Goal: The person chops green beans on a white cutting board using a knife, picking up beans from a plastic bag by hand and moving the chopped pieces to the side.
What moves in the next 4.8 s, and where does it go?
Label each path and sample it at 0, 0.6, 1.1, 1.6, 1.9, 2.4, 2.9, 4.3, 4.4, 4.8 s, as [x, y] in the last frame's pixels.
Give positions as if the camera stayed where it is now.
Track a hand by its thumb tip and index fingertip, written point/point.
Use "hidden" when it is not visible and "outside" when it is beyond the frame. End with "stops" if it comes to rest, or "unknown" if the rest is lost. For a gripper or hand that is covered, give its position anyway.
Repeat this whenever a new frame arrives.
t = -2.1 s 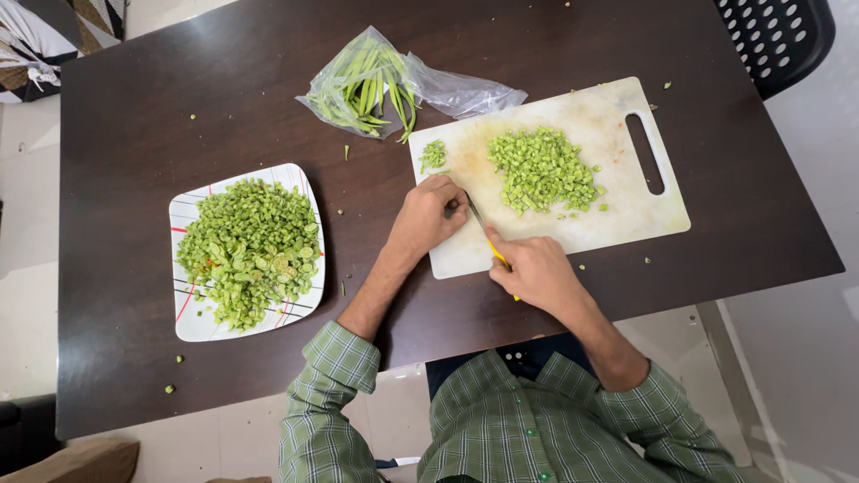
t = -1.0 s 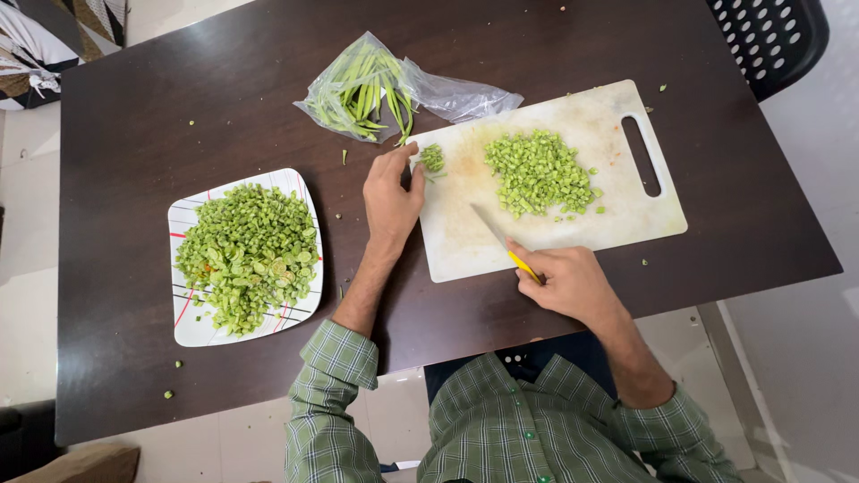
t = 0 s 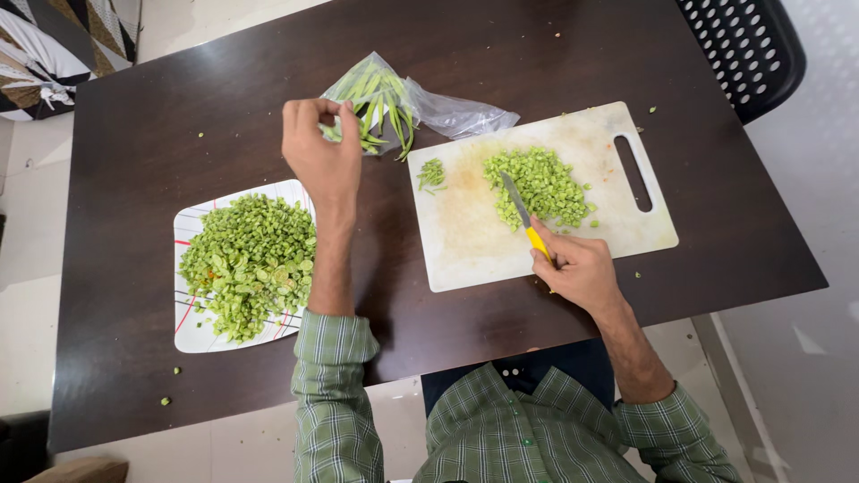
yellow-handled knife: [529, 228] [509, 245] [493, 253] [489, 251] [501, 240] [491, 253] [501, 250] [488, 255] [487, 255] [495, 254]
green bean: [331, 130] [452, 216] [453, 221] [453, 225] [445, 226] [449, 225] [442, 221] [440, 223] [440, 225] [437, 219]
left hand: [344, 104]/[335, 113] [462, 224]/[457, 209] [460, 221]/[458, 217] [461, 223]/[461, 215] [458, 223]/[458, 214] [458, 222]/[458, 215] [457, 217]/[453, 212] [453, 221]/[452, 212] [453, 222]/[454, 211] [451, 216]/[448, 208]
right hand: [535, 253]/[534, 218] [517, 274]/[512, 235] [503, 281]/[492, 247] [499, 288]/[491, 253] [507, 267]/[498, 236] [501, 286]/[489, 254] [508, 276]/[499, 246] [498, 283]/[485, 250] [497, 282]/[485, 250] [503, 288]/[495, 257]

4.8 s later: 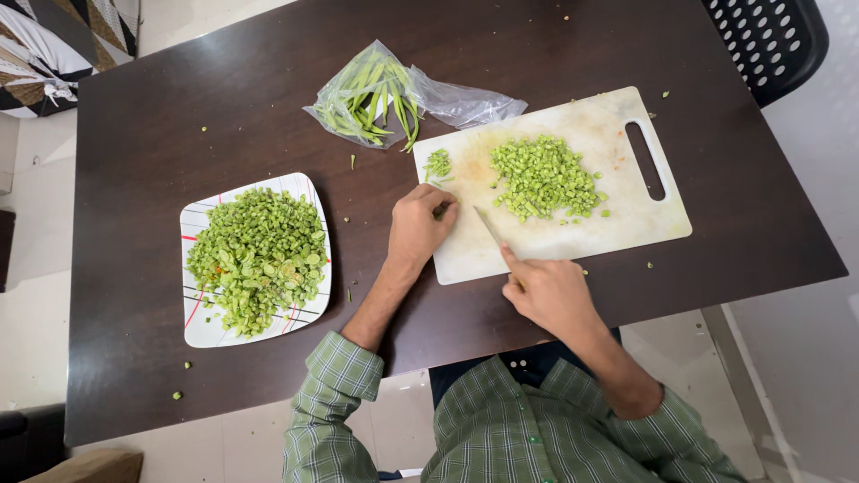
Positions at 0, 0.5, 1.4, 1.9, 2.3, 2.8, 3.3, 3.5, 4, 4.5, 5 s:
yellow-handled knife: [501, 246] [502, 249] [512, 243] [486, 235] [523, 240] [508, 246] [501, 233] [513, 240] [494, 249] [510, 243] [495, 250]
green bean: [440, 211] [458, 219] [456, 213] [449, 216] [452, 215] [464, 218] [458, 218] [451, 222] stops
left hand: [454, 207]/[451, 199] [467, 218]/[469, 207] [462, 215]/[463, 204] [461, 213]/[463, 204] [468, 213]/[469, 204] [478, 213]/[478, 205] [473, 212]/[473, 204] [465, 219]/[468, 207] [465, 219]/[465, 210] stops
right hand: [509, 281]/[500, 249] [511, 280]/[501, 246] [519, 273]/[513, 239] [494, 264]/[485, 233] [526, 270]/[520, 237] [517, 277]/[507, 243] [511, 265]/[501, 232] [521, 271]/[512, 235] [504, 283]/[495, 249] [517, 276]/[509, 241] [504, 282]/[495, 246]

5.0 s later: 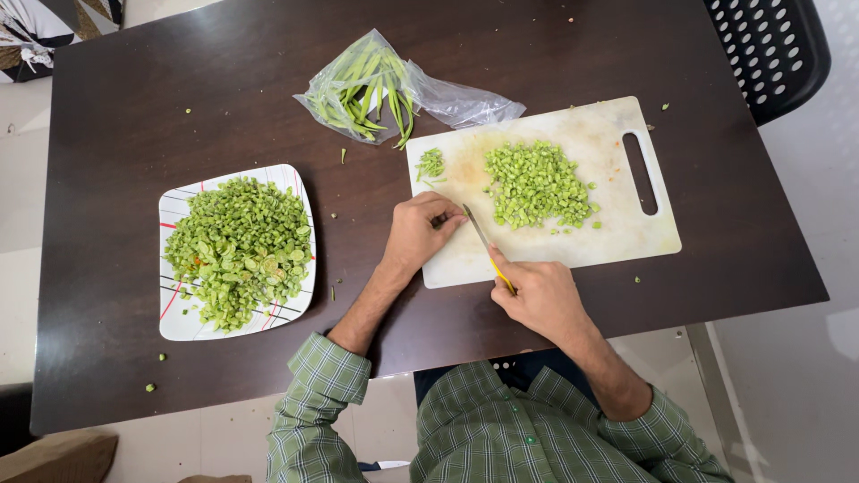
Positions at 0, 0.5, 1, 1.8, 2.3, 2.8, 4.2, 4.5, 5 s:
yellow-handled knife: [490, 252] [493, 258] [504, 247] [493, 253] [486, 248] [507, 252] [490, 254] [485, 253] [493, 253]
right hand: [498, 284]/[490, 248] [501, 295]/[495, 260] [507, 276]/[505, 243] [499, 284]/[497, 247] [492, 282]/[484, 248] [511, 285]/[508, 248] [496, 288]/[490, 255] [489, 281]/[482, 245] [499, 283]/[494, 249]

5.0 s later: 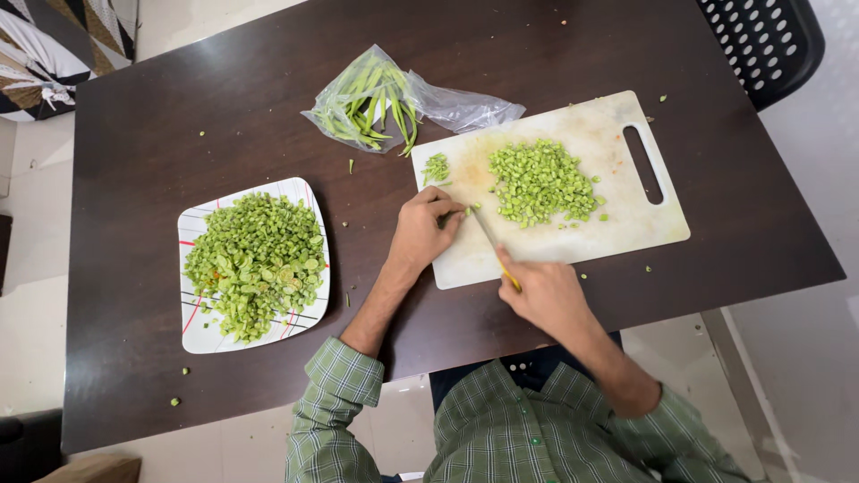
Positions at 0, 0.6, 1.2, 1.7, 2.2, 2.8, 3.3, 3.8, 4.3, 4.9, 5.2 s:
yellow-handled knife: [497, 251] [495, 253] [494, 261] [499, 249] [497, 251] [495, 258] [504, 258] [494, 238] [485, 235] [501, 243] [490, 244]
right hand: [504, 280]/[497, 247] [503, 282]/[495, 248] [499, 295]/[493, 262] [506, 279]/[500, 247] [503, 282]/[497, 248] [502, 294]/[497, 260] [511, 288]/[505, 252] [503, 268]/[496, 234] [492, 263]/[484, 229] [509, 275]/[501, 241] [499, 275]/[489, 242]

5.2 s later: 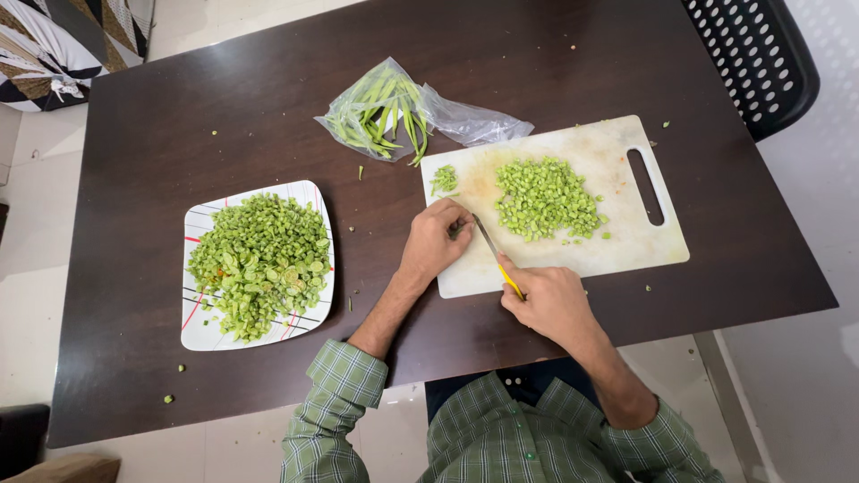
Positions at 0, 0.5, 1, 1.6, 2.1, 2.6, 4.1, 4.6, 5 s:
yellow-handled knife: [498, 259] [500, 269] [507, 257] [495, 252] [506, 255] [497, 252] [518, 256] [492, 259] [490, 262]
left hand: [468, 227]/[468, 220] [465, 222]/[465, 213] [471, 226]/[469, 219] [469, 227]/[469, 219] [470, 229]/[471, 181] [472, 227]/[469, 176] [465, 225]/[459, 173] stops
right hand: [506, 289]/[497, 257] [507, 309]/[501, 272] [514, 289]/[509, 256] [503, 285]/[497, 252] [512, 286]/[506, 254] [503, 280]/[497, 247] [521, 284]/[517, 251] [500, 288]/[492, 255] [496, 295]/[489, 264]

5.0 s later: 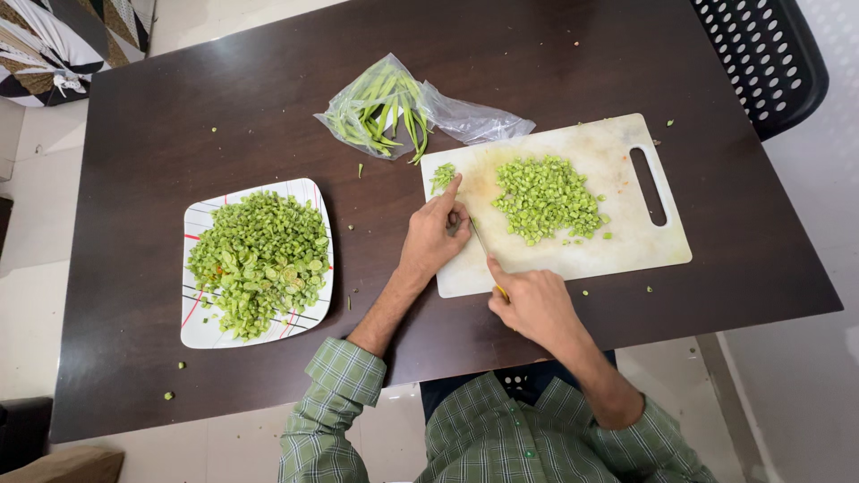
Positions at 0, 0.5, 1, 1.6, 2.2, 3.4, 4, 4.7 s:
yellow-handled knife: [490, 259] [498, 261] [518, 240] [517, 243] [533, 239] [535, 239] [513, 260] [508, 257]
green bean: hidden hidden hidden hidden [399, 134] [405, 208] [471, 223] [469, 221]
left hand: [464, 224]/[460, 174] [468, 221]/[465, 171] [387, 197]/[382, 157] [436, 167]/[430, 146] [403, 137]/[394, 131] [411, 196]/[402, 188] [480, 223]/[480, 216] [479, 219]/[478, 214]
right hand: [495, 292]/[489, 261] [504, 294]/[500, 258] [520, 267]/[522, 234] [518, 271]/[521, 236] [537, 266]/[537, 232] [538, 266]/[543, 232] [519, 285]/[513, 253] [512, 298]/[508, 261]

